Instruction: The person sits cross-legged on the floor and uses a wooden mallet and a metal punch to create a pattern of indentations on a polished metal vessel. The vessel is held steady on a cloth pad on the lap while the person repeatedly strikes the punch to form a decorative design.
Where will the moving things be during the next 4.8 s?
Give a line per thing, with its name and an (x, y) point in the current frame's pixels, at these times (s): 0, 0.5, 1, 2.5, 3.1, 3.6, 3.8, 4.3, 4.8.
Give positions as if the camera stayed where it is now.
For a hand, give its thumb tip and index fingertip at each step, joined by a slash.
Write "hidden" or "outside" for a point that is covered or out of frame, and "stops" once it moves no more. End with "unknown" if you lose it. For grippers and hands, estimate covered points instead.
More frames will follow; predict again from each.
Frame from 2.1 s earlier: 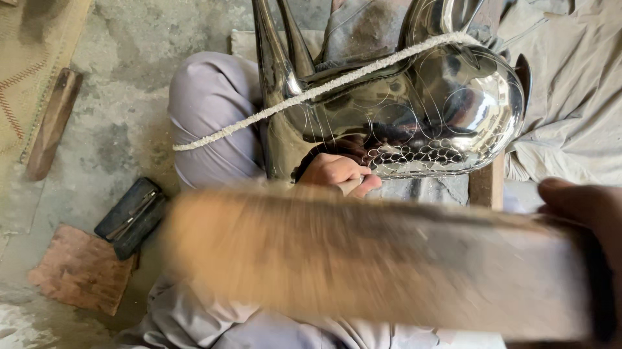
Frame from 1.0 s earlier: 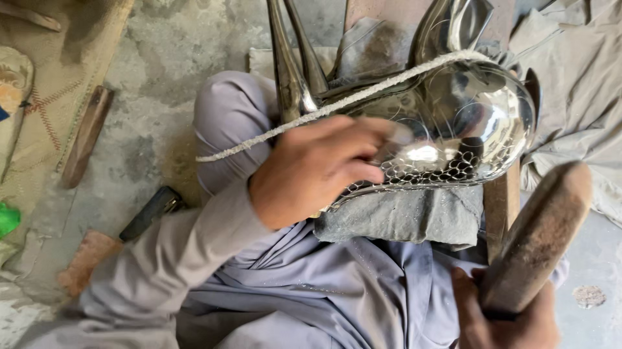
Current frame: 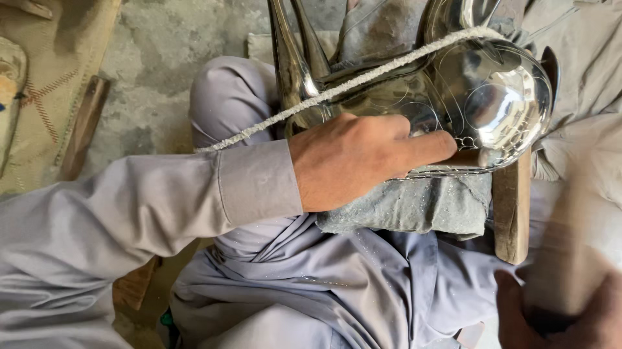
wooden mallet stick: (564, 247) (512, 282) (483, 267) (572, 172) (500, 313) (519, 237) (563, 290) (560, 104) (558, 134)
metal punch: (441, 194) (463, 222) (489, 223) (431, 136) (444, 232) (462, 166) (465, 174) (386, 120) (398, 128)
left hand: (403, 148)/(445, 148) (423, 187)/(451, 196) (435, 184)/(492, 211) (401, 165)/(417, 131) (416, 210)/(418, 208) (415, 153)/(468, 141) (420, 157)/(465, 154) (381, 153)/(380, 113) (386, 156)/(389, 117)
right hand: (516, 274)/(572, 269) (428, 277)/(485, 278) (396, 258)/(459, 258) (530, 244)/(597, 232) (412, 282)/(449, 279) (499, 282)/(551, 245) (519, 274)/(582, 235) (567, 220)/(616, 151) (582, 215)/outside

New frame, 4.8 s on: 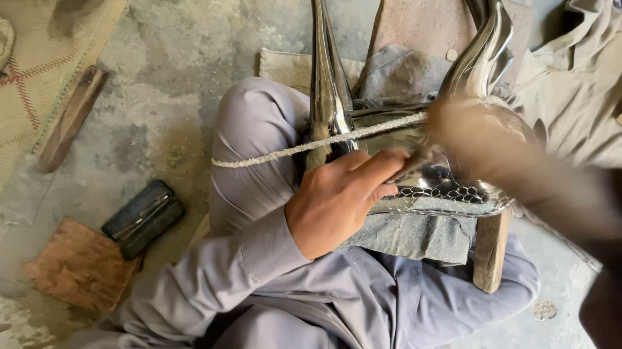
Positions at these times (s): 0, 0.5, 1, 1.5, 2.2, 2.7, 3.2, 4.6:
wooden mallet stick: (535, 184) (502, 280) (475, 307) (531, 247) (513, 182) (460, 180) outside (595, 274)
metal punch: (408, 166) (455, 222) (456, 215) (430, 176) (379, 166) (394, 171) (409, 177) (410, 166)
left hand: (393, 189)/(402, 155) (416, 202)/(436, 202) (396, 198)/(438, 202) (413, 186)/(436, 160) (389, 189)/(377, 157) (373, 190)/(358, 173) (403, 202)/(410, 170) (398, 193)/(411, 153)
right hand: (549, 255)/(585, 204) (485, 310)/(517, 279) (430, 294)/(468, 292) (532, 293)/(564, 263) (564, 239)/(582, 175) (559, 237)/(578, 182) (561, 262)/(585, 218) (539, 260)/(574, 234)

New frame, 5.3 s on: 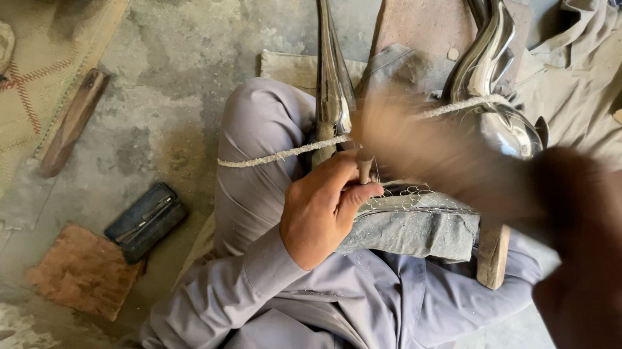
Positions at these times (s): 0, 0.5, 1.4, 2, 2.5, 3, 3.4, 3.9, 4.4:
wooden mallet stick: (476, 174) (509, 184) (521, 271) (455, 302) (522, 216) (502, 183) (483, 174) (441, 195) (464, 261)
metal punch: (365, 170) (349, 192) (451, 219) (458, 241) (412, 168) (392, 173) (377, 169) (352, 183) (395, 167)
left hand: (377, 189)/(362, 170) (373, 197)/(350, 187) (408, 205)/(430, 206) (413, 219)/(444, 222) (398, 201)/(409, 155) (387, 200)/(386, 161) (381, 193)/(375, 160) (367, 193)/(350, 186) (389, 200)/(398, 164)
right hand: (536, 238)/(563, 197) (542, 236)/(571, 193) (509, 299)/(551, 276) (415, 316)/(451, 314) (514, 291)/(537, 270) (525, 268)/(544, 227) (528, 244)/(539, 184) (529, 253)/(540, 179) (418, 279)/(442, 274)

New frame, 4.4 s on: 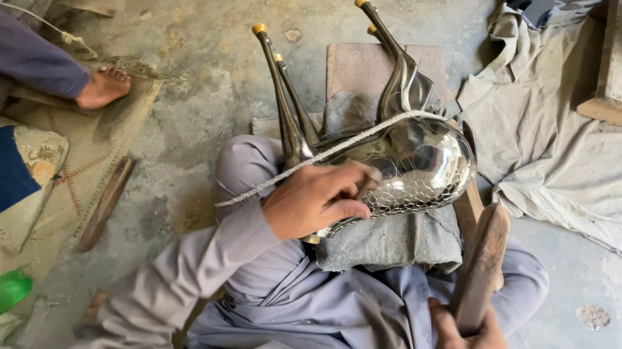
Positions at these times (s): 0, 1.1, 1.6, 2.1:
wooden mallet stick: (479, 276) (450, 264) (439, 203) (400, 195)
metal punch: (365, 184) (384, 193) (321, 203) hidden
left hand: (366, 214)/(369, 182) (374, 217)/(385, 194) (339, 207)/(324, 202) (343, 207)/(330, 194)
right hand: (436, 304)/(461, 295) (415, 304)/(446, 288) (480, 227)/(479, 192) (473, 249)/(457, 177)

